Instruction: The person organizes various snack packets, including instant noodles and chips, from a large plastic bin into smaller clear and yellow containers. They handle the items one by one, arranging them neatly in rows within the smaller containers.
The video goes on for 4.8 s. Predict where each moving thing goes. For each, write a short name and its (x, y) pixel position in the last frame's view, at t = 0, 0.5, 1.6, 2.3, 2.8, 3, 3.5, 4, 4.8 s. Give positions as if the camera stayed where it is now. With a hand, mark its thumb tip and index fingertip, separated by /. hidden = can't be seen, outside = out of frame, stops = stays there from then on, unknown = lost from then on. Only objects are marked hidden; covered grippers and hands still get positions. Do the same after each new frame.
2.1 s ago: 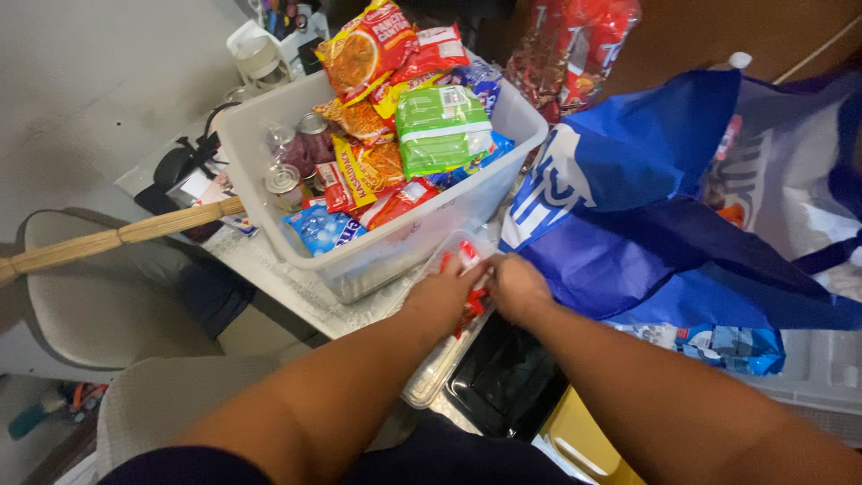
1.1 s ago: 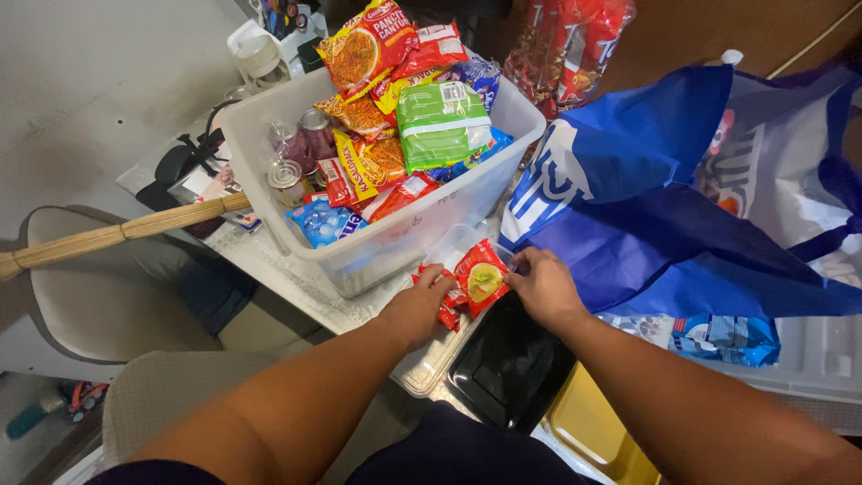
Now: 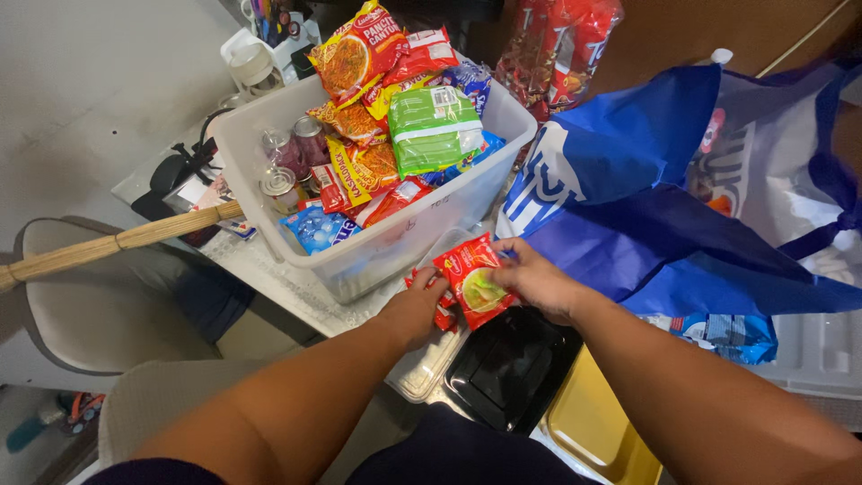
small red noodle packet: (475, 280) (471, 252) (480, 248) stops
small red noodle packet: (440, 303) (455, 294) (463, 282) stops
small red noodle packet: (424, 54) (424, 54) (424, 54) (424, 54) (424, 54) (424, 54) (413, 60) (405, 79) (495, 399)
left hand: (437, 330)/(446, 283) (444, 328)/(454, 278) (451, 308)/(448, 290) (464, 311)/(445, 283) (378, 169)/(376, 172) (345, 202)/(342, 201) (337, 203)/(338, 198) (359, 196)/(328, 151) (448, 323)/(436, 309)
right hand: (493, 282)/(491, 250) (487, 241)/(496, 225) (496, 280)/(484, 266) (501, 278)/(494, 264) (471, 203)/(460, 189) (429, 186)/(419, 175) (442, 110)/(427, 94) (434, 104)/(423, 90) (517, 270)/(510, 262)

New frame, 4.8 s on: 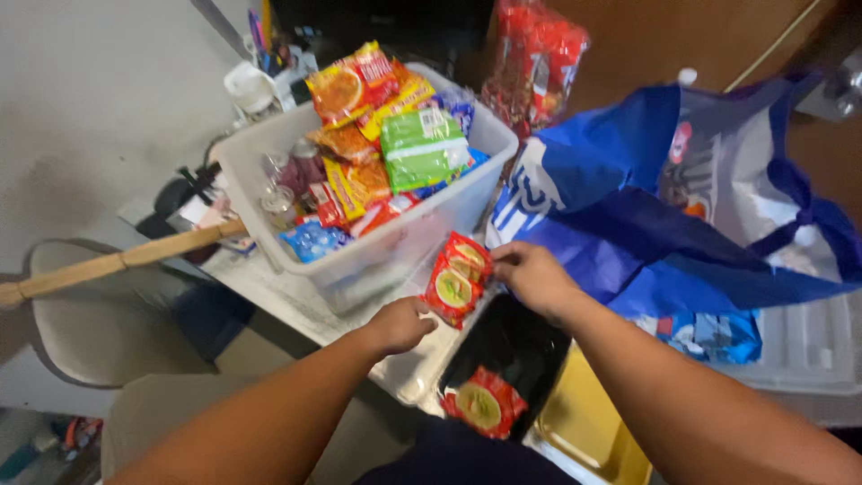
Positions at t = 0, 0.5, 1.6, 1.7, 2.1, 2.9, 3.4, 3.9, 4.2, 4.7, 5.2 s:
small red noodle packet: (483, 403) (483, 403) (449, 276) (443, 280) (440, 280) (444, 301) (442, 303) (440, 300) (440, 300) (440, 311) (438, 299)
left hand: (436, 323)/(425, 312) (438, 340)/(429, 332) (427, 271)/(431, 274) (421, 271)/(428, 275) (437, 267)/(438, 256) (432, 332)/(432, 304) (433, 345)/(430, 324) (449, 341)/(425, 313) (444, 337)/(425, 314) (452, 238)/(456, 232) (386, 217)/(382, 227)
right hand: (496, 269)/(490, 262) (506, 359)/(502, 331) (472, 282)/(472, 266) (469, 288)/(471, 272) (450, 280)/(455, 246) (477, 291)/(473, 279) (472, 317)/(464, 299) (462, 321)/(457, 309) (465, 318)/(460, 302) (471, 297)/(465, 286) (483, 292)/(480, 279)

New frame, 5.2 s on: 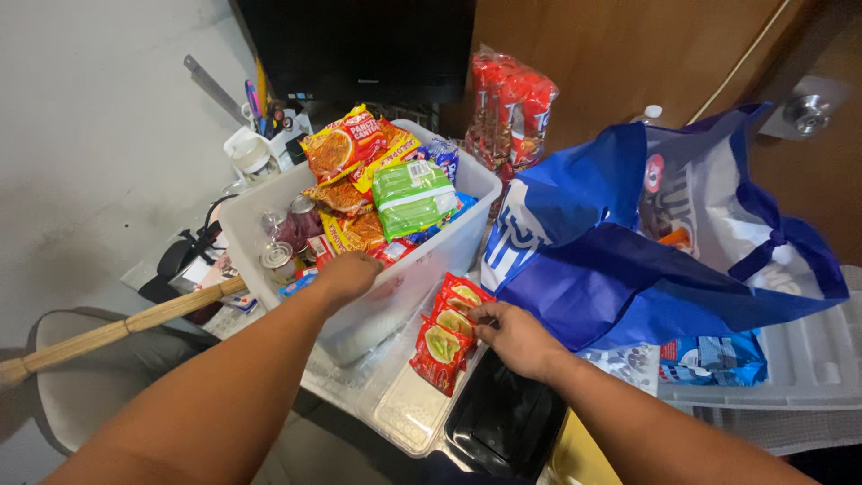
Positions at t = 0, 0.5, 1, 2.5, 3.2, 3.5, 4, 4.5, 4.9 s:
small red noodle packet: (392, 252) (394, 256) (397, 257) (428, 264) (422, 357) (426, 351) (424, 345) (422, 352) (421, 345)
left hand: (380, 265)/(378, 274) (384, 280)/(375, 283) (397, 286)/(401, 290) (383, 252)/(408, 268) (424, 360)/(436, 367) (425, 356)/(434, 354) (430, 361)/(438, 360) (415, 297)/(413, 310) (379, 194)/(379, 195)
right hand: (478, 331)/(475, 318) (480, 328)/(477, 313) (486, 333)/(481, 317) (450, 248)/(441, 251) (437, 359)/(429, 340) (431, 370)/(424, 334) (452, 383)/(428, 366) (443, 351)/(442, 347) (476, 313)/(472, 304)

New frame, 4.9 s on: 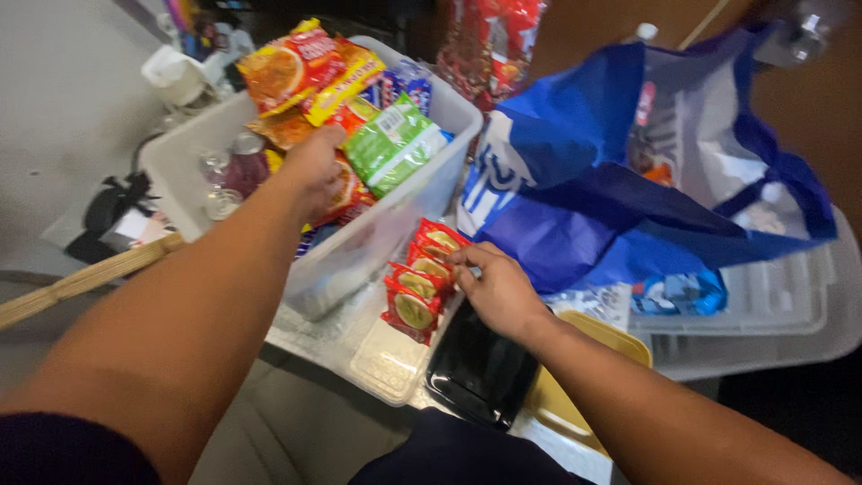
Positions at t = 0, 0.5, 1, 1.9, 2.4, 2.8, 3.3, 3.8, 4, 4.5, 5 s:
small red noodle packet: (354, 116) (333, 124) (363, 237) (404, 287) (398, 316) (397, 325) stops
green noodle packet: (393, 145) (393, 145) (393, 145) (393, 145) (393, 145) (393, 145) (393, 145) (393, 145) (345, 195) (251, 125) (251, 195)
left hand: (341, 133)/(340, 133) (325, 122)/(316, 111) (335, 237)/(309, 208) (371, 305)/(362, 290) (401, 329)/(394, 318) (394, 333)/(385, 322) (370, 205)/(365, 218) (281, 201)/(276, 196) (334, 216)/(311, 188) (242, 143)/(217, 123) (283, 217)/(269, 220)
right hand: (458, 271)/(453, 261) (470, 270)/(464, 261) (389, 222)/(376, 205) (415, 286)/(422, 252) (407, 326)/(390, 308) (412, 315)/(404, 300) (426, 229)/(400, 165) (416, 242)/(395, 165) stops

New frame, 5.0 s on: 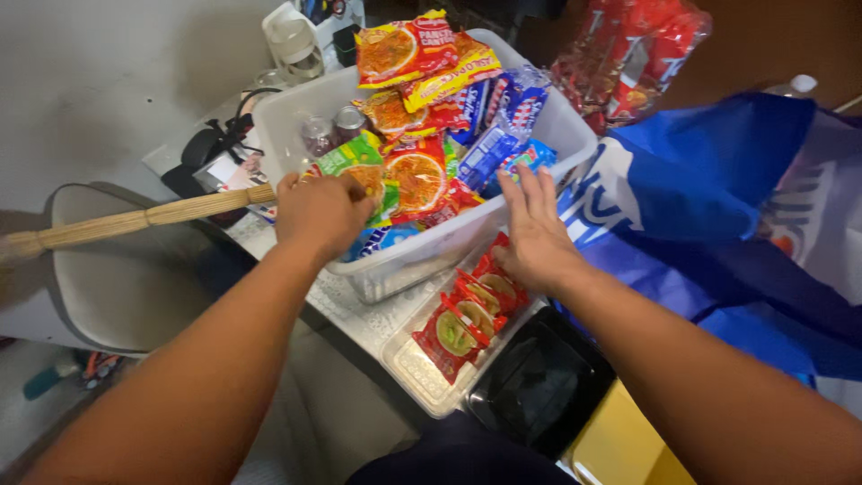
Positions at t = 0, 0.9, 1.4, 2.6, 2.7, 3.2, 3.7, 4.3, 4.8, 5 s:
green noodle packet: (356, 175) (359, 175) (354, 176) (375, 204) (377, 207) (356, 192) stops
red and yellow Kasalo Pack noodle packet: (453, 71) (453, 71) (461, 60) (413, 144) (427, 133) (592, 246) (618, 303) (612, 326) (601, 353) (597, 337)
left hand: (376, 201)/(360, 200) (357, 195)/(360, 198) (348, 193)/(356, 193) (360, 175)/(355, 169) (360, 176)/(354, 172) (523, 203)/(532, 205) (544, 270)/(552, 269) (558, 260)/(565, 266) (542, 367)/(537, 363) (546, 395)/(547, 356)
right hand: (497, 255)/(503, 172) (439, 167)/(424, 140) (468, 138)/(445, 92) (449, 175)/(444, 149) (470, 156)/(473, 127) (637, 221)/(626, 211) (652, 313)/(665, 272) (644, 350)/(647, 323) (614, 347)/(609, 313) (600, 349)/(601, 295)

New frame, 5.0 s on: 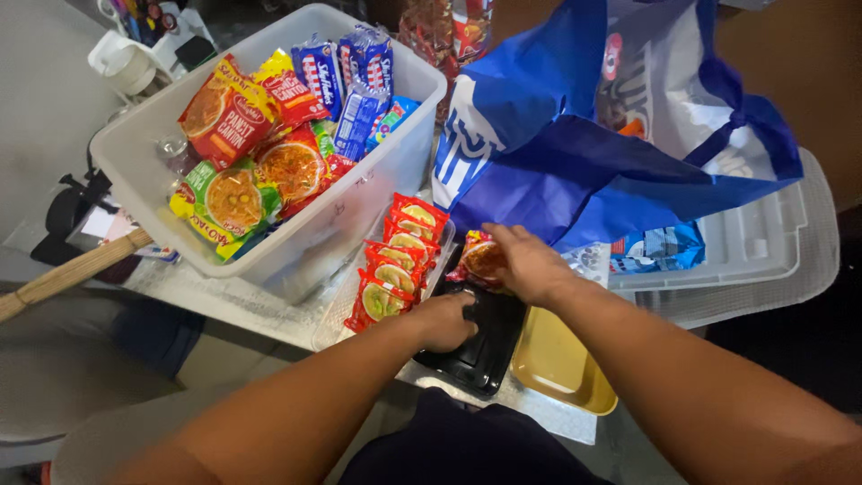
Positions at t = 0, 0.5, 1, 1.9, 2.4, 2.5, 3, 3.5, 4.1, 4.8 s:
red and yellow Kasalo Pack noodle packet: (481, 260) (516, 248) (494, 264) (484, 246) (477, 257) (478, 260) (479, 263) (473, 287) (473, 287) hidden
red and yellow Pancit Canton packet: (228, 112) (228, 112) (228, 112) (228, 112) (228, 112) (228, 112) (228, 112) (228, 112) (227, 133) (418, 247)
left hand: (474, 331)/(469, 298) (473, 325)/(460, 290) (469, 354)/(464, 316) (472, 273)/(467, 265) (490, 343)/(463, 289) (490, 347)/(467, 298) (476, 330)/(465, 298) (327, 163)/(318, 145) (226, 151)/(243, 146) (382, 266)/(391, 245)
right hand: (500, 272)/(487, 225) (532, 266)/(544, 230) (516, 273)/(529, 244) (503, 259)/(501, 224) (494, 273)/(486, 235) (495, 273)/(488, 236) (487, 266)/(490, 229) (410, 207)/(400, 174) (332, 224)/(324, 177) (430, 234)/(419, 209)

